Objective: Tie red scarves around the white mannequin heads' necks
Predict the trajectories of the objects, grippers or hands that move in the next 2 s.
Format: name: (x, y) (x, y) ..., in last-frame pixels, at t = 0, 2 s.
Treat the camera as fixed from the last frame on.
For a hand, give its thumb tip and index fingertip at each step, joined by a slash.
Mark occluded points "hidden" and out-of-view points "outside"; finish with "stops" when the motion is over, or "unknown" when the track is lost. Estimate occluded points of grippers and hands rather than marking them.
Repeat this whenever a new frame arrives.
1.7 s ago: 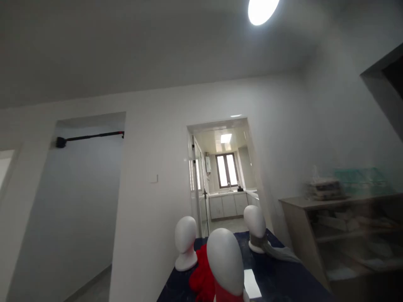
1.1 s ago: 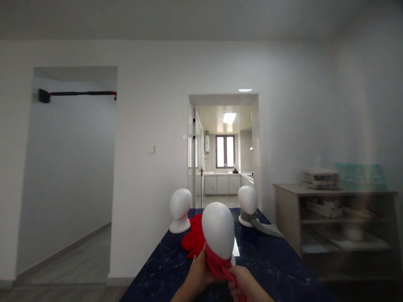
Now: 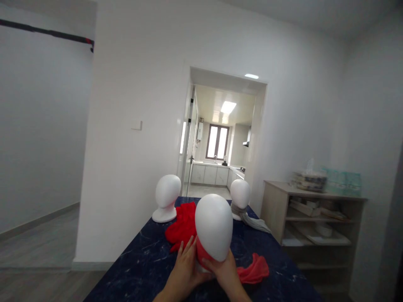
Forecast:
white mannequin head: (213, 230) (252, 212)
light red scarf: (251, 271) (263, 239)
left hand: (207, 278)/(201, 236) (206, 263)/(206, 262)

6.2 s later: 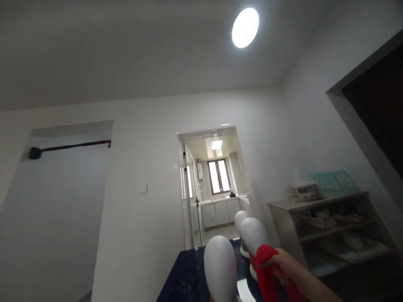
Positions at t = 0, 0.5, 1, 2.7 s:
bright red scarf: (267, 270) (241, 285) (229, 299) outside
right hand: (263, 264)/(266, 266) (242, 283)/(234, 279) (244, 280)/(240, 266) (256, 301)/outside

